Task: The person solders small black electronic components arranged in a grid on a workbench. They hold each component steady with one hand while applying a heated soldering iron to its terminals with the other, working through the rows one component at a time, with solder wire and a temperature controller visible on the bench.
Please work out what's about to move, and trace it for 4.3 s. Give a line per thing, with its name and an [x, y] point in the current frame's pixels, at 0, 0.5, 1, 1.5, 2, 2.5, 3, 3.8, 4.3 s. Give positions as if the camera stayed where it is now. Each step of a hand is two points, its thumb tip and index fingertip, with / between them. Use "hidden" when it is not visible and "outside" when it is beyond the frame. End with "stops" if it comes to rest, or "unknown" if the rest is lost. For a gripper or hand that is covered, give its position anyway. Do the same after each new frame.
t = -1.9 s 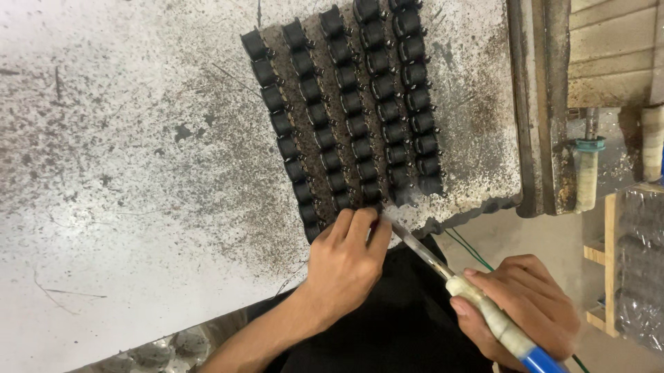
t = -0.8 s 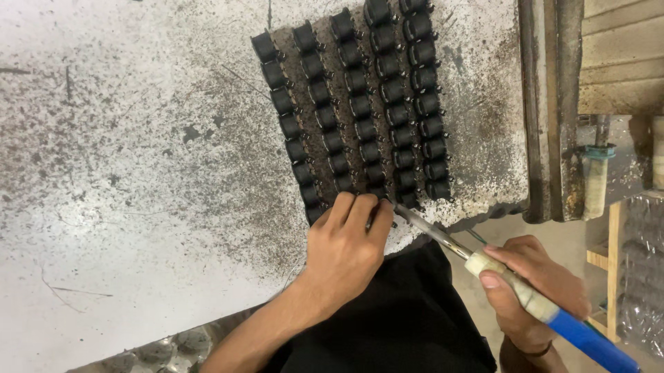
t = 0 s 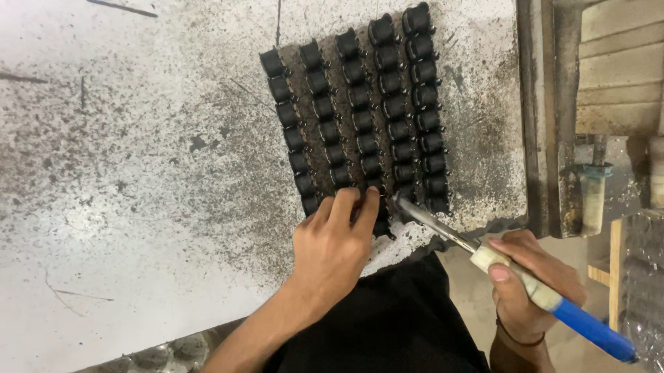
soldering iron with blue and cream handle: [508, 270] [475, 281] [509, 242] [472, 260] [505, 221] [483, 226] [511, 193] [467, 199] [506, 164]
thin strand of solder wire: hidden hidden [379, 173] hidden hidden hidden [378, 125] hidden hidden
left hand: [361, 224]/[373, 186] [370, 225]/[378, 198] [354, 204]/[366, 166] [366, 208]/[373, 188] [355, 175]/[369, 137] [361, 185]/[369, 164] [342, 156]/[355, 120] [358, 171]/[368, 141] [353, 108]/[364, 82]
right hand: [496, 267]/[501, 242] [457, 270]/[475, 247] [497, 236]/[500, 218] [448, 249]/[466, 224] [496, 216]/[501, 197] [456, 217]/[472, 195] [507, 188]/[507, 170] [441, 195]/[460, 169] [496, 157]/[494, 144]

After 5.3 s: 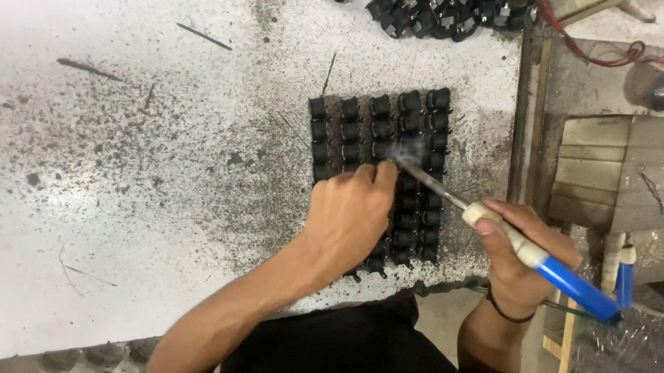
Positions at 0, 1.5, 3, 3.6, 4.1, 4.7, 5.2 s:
soldering iron with blue and cream handle: [500, 228] [505, 178] [481, 164] [522, 198] [496, 173] [487, 168] [481, 176]
left hand: [374, 189]/[384, 171] [393, 74]/[407, 61] [381, 133]/[385, 115] [384, 102]/[386, 89] [374, 110]/[389, 94] [379, 112]/[386, 99] [344, 108]/[362, 89]
right hand: [477, 217]/[488, 199] [496, 169]/[496, 154] [462, 156]/[476, 138] [514, 188]/[515, 173] [485, 161]/[492, 146] [473, 158]/[486, 140] [471, 166]/[477, 149]

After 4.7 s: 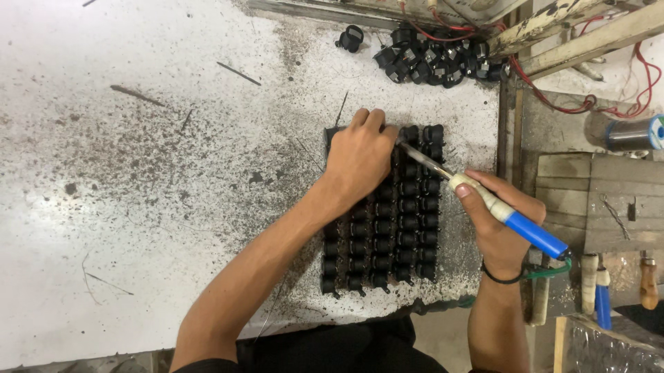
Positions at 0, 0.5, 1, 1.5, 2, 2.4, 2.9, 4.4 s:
soldering iron with blue and cream handle: [477, 194] [472, 200] [460, 192] [455, 190] [452, 188] [470, 193] [461, 218] [460, 240]
left hand: [383, 144]/[389, 133] [353, 139]/[369, 124] [352, 157]/[357, 148] [355, 154]/[359, 146] [362, 155]/[368, 133] [356, 134]/[361, 129] [346, 170]/[358, 156] [355, 196]/[359, 184]
right hand: [465, 185]/[475, 170] [464, 192]/[468, 178] [449, 181]/[452, 168] [439, 180]/[447, 165] [434, 177]/[445, 163] [455, 181]/[459, 168] [451, 208]/[454, 195] [446, 229]/[453, 217]

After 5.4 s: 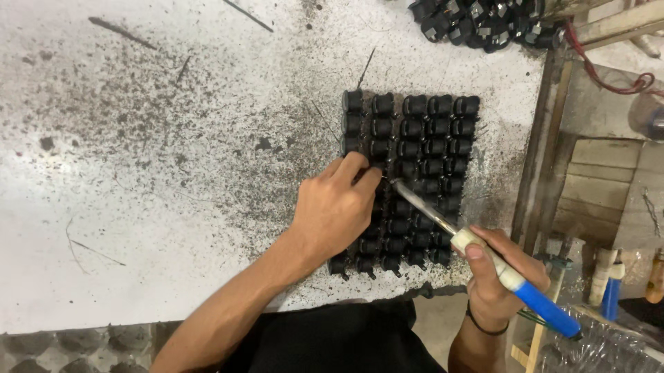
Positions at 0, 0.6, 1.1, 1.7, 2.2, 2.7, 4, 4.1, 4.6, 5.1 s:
soldering iron with blue and cream handle: [481, 254] [474, 251] [487, 257] [473, 275] [467, 281] [489, 281] [463, 301] [482, 306] [469, 316] [453, 324]
thin strand of solder wire: [383, 177] [386, 179] [388, 181] [291, 256] [295, 255] [383, 199] [266, 298] [372, 222] [269, 291] [272, 288]
left hand: [364, 186]/[374, 172] [375, 197]/[382, 182] [359, 198]/[368, 182] [366, 225]/[377, 200] [367, 219]/[377, 201] [366, 215]/[372, 197] [376, 228]/[379, 217] [362, 230]/[366, 219] [361, 258]/[371, 237] [367, 252]/[376, 235]
right hand: [474, 243]/[478, 228] [454, 238]/[471, 221] [479, 249]/[484, 230] [457, 268]/[471, 245] [446, 270]/[464, 250] [468, 271]/[478, 251] [445, 291]/[461, 272] [459, 293]/[470, 272] [452, 306]/[463, 287] [430, 305]/[449, 288]

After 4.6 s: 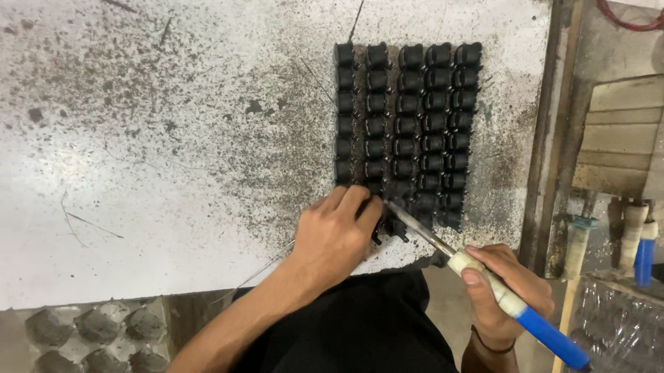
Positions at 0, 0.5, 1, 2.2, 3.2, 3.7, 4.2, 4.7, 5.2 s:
soldering iron with blue and cream handle: [483, 279] [466, 285] [482, 293] [489, 302] [463, 327] [473, 325] [610, 318] [628, 244] [598, 235]
soldering iron with teal collar: [581, 228] [581, 228] [581, 228] [581, 228] [581, 228] [581, 228] [581, 228] [581, 228] [551, 303]
thin strand of solder wire: [271, 264] [275, 262] [250, 277] [256, 279] hidden hidden hidden hidden [403, 277]
left hand: [365, 227]/[374, 203] [372, 222]/[380, 203] [348, 232]/[360, 209] [352, 232]/[361, 216] [362, 260]/[371, 241] [349, 259]/[369, 243] [350, 239]/[352, 226] [353, 232]/[352, 228] [409, 263]/[411, 263]
right hand: [464, 269]/[476, 250] [440, 267]/[459, 248] [466, 283]/[480, 261] [465, 289]/[473, 267] [440, 312]/[457, 297] [456, 317]/[469, 294] [644, 321]/[623, 291] [621, 247]/[647, 241] [540, 308]/[557, 308]

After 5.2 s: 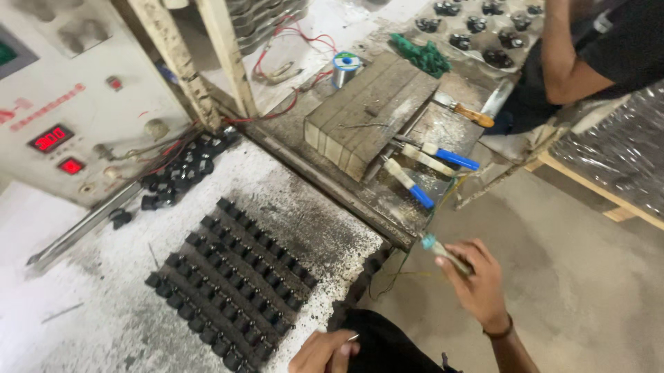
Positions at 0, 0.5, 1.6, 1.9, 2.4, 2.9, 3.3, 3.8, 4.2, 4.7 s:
soldering iron with teal collar: [432, 246] [274, 296] [339, 372] [346, 353] [337, 342] [332, 323] [319, 335] [319, 313] [303, 319] [307, 297]
thin strand of solder wire: [353, 338] hidden outside hidden hidden hidden hidden hidden hidden hidden
left hand: [345, 324]/[348, 321] [297, 315]/[302, 305] outside outside outside/[255, 364] outside outside/[251, 353] outside/[190, 349] [244, 364]/[238, 339] outside/[165, 342]
right hand: [433, 254]/[442, 242] [326, 367]/[311, 311] outside/[338, 350] [352, 358]/[344, 330] [342, 347]/[340, 319] [337, 326]/[339, 300] [323, 338]/[322, 312] [327, 313]/[326, 290] [307, 325]/[308, 299] [318, 298]/[314, 278]

